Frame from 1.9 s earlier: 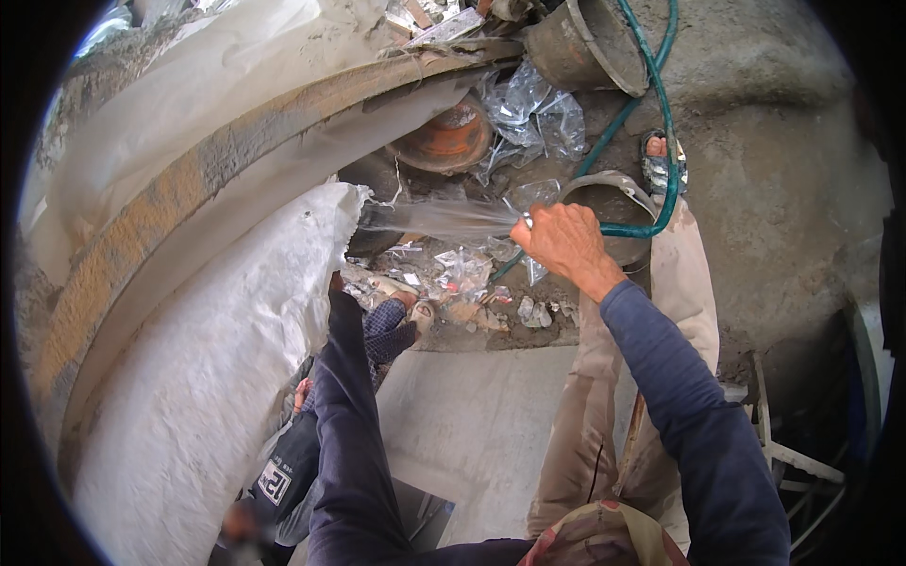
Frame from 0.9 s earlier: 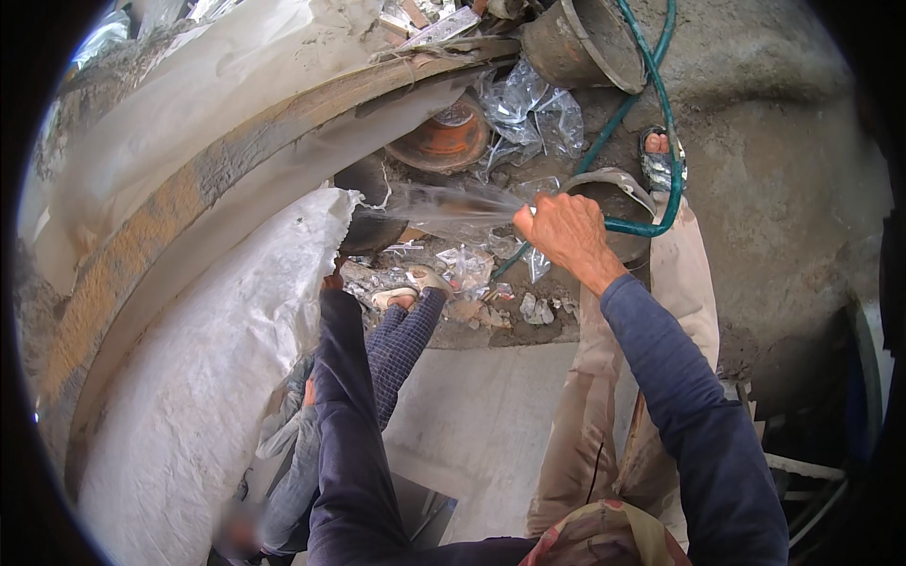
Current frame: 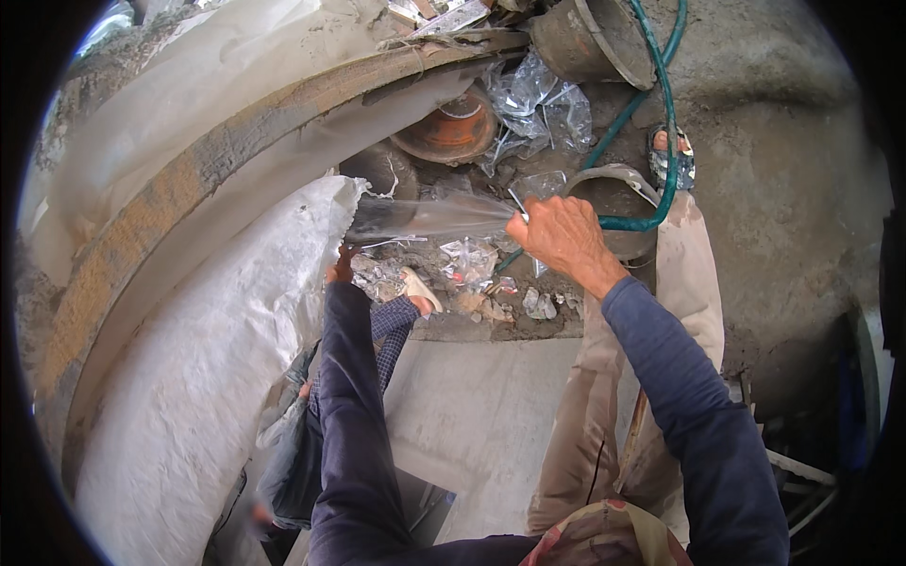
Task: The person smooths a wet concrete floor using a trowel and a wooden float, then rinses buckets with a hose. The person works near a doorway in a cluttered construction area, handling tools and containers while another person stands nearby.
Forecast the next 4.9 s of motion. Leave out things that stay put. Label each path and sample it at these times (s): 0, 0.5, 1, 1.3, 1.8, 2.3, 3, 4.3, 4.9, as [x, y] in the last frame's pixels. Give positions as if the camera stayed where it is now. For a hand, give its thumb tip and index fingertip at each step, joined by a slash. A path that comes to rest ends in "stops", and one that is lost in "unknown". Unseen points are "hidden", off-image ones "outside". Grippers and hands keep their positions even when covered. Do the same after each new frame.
green water hose: [672, 167] [677, 169] [672, 169] [676, 168] [676, 170] [675, 168] [683, 166] [676, 162] [691, 158]
gray cement-stained bucket: [374, 194] [388, 187] [391, 192] [399, 184] [406, 189] [411, 200] [449, 187] [416, 192] [436, 158]
left hand: [340, 229]/[343, 231] [344, 216]/[351, 222] [343, 216]/[350, 222] [364, 207]/[365, 211] [385, 217]/[382, 224] [376, 224]/[383, 230] [415, 207]/[407, 211] [388, 221]/[400, 227] [404, 169]/[421, 186]
right hand: [520, 217]/[540, 219] [523, 213]/[544, 217] [519, 214]/[540, 218] [522, 213]/[544, 217] [526, 216]/[547, 221] [527, 216]/[549, 219] [544, 207]/[564, 212] [530, 192]/[551, 200] [550, 192]/[569, 200]

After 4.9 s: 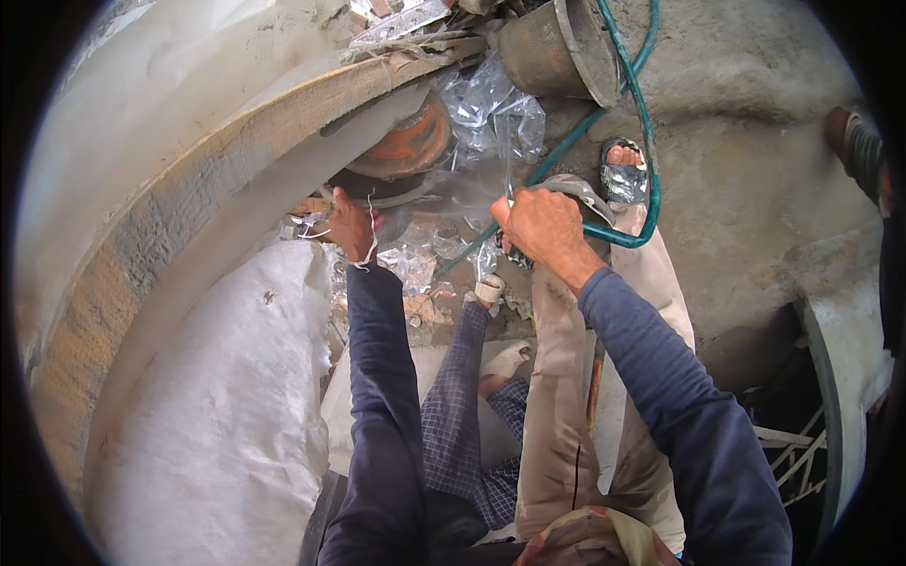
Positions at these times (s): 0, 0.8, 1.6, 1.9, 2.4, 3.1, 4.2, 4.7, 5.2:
green water hose: [654, 181] [660, 115] [665, 126] [663, 125] [666, 108] [652, 118] [641, 140] [632, 141] [630, 141]
gray cement-stained bucket: [379, 170] [412, 184] [436, 192] [443, 201] [439, 203] [408, 230] [378, 255] [367, 265] [360, 270]
left hand: [346, 184]/[363, 200] [397, 216]/[392, 221] [397, 218]/[379, 216] [412, 230]/[398, 227] [422, 238]/[414, 241] [404, 276]/[393, 277] [381, 282]/[376, 296] [360, 288]/[354, 302] [358, 292]/[351, 303]
right hand: [507, 212]/[525, 219] [478, 162]/[505, 173] [490, 164]/[517, 176] [491, 165]/[518, 177] [492, 167]/[519, 171] [482, 193]/[510, 195] [483, 222]/[509, 233] [465, 224]/[489, 226] [464, 234]/[489, 235]

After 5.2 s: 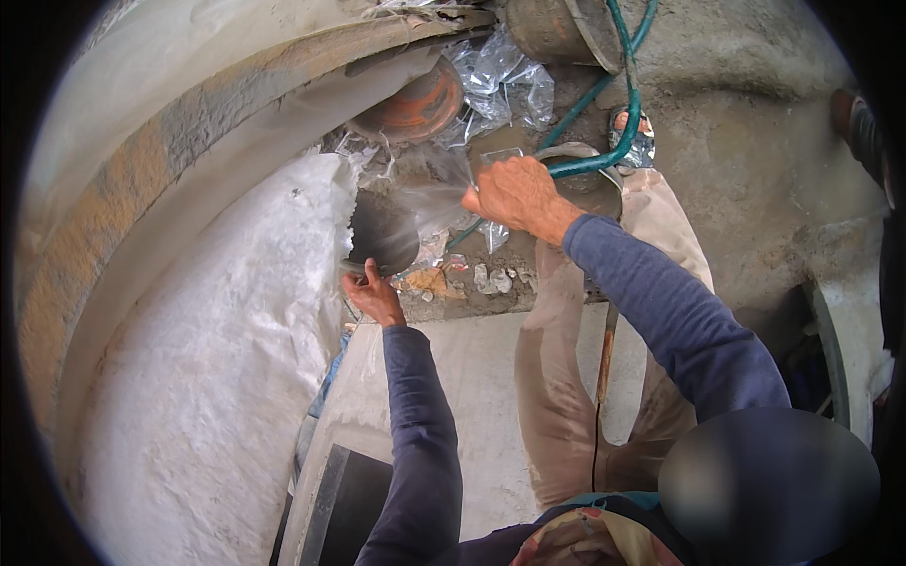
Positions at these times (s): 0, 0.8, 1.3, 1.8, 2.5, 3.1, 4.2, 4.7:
green water hose: [633, 102] [628, 100] [656, 100] [707, 108] [661, 114] [664, 132] [651, 137] [667, 143]
gray cement-stained bucket: [372, 233] [401, 220] [362, 198] [420, 112] [468, 121] stops
gray cement-stained bucket: [583, 191] [583, 191] [583, 191] [583, 191] [441, 249] [362, 136] [376, 122] [383, 115]
left hand: [370, 259]/[363, 270] [373, 250]/[369, 263] [344, 256]/[337, 269] [429, 149]/[436, 153] [397, 282]/[396, 281] [322, 166]/[320, 174] [307, 158]/[287, 145] [308, 154]/[291, 133]
right hand: [475, 192]/[499, 194] [465, 180]/[489, 181] [496, 159]/[522, 167] [570, 137]/[597, 148] [527, 178]/[551, 183] [522, 145]/[542, 154] [500, 154]/[518, 166] [522, 146]/[538, 164]

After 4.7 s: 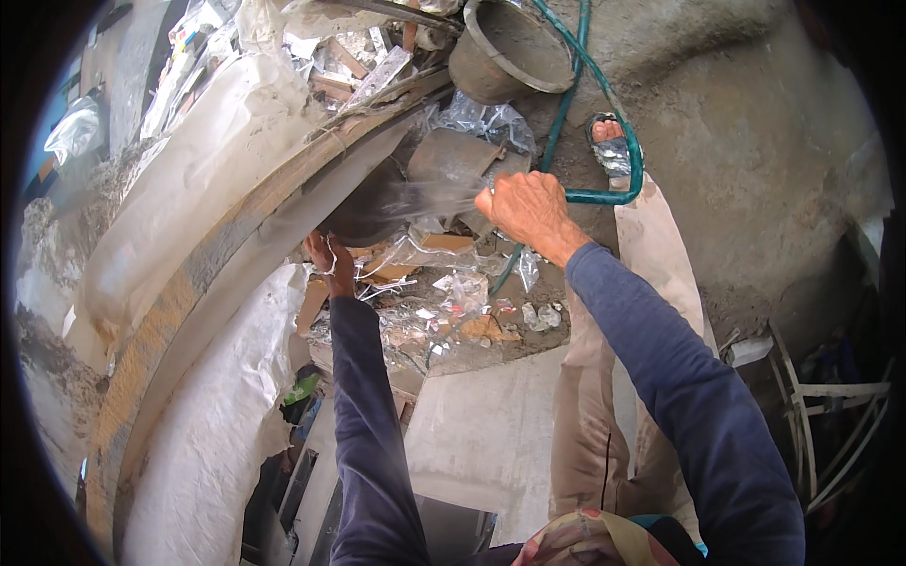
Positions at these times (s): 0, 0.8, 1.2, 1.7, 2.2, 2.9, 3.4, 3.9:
gray cement-stained bucket: [362, 201] [366, 218] [353, 197] [387, 177] [401, 183] [387, 193] [376, 207] [388, 200]
left hand: [330, 235]/[312, 220] [329, 242]/[321, 223] [323, 225]/[324, 218] [401, 193]/[388, 184] [364, 202]/[363, 193] [357, 212]/[350, 215] [334, 223]/[320, 216] [350, 215]/[349, 214]
right hand: [490, 194]/[514, 204] [492, 200]/[513, 205] [493, 194]/[516, 202] [510, 171]/[530, 176] [495, 182]/[515, 191] [499, 180]/[518, 186] [487, 190]/[507, 199] [479, 195]/[501, 204]

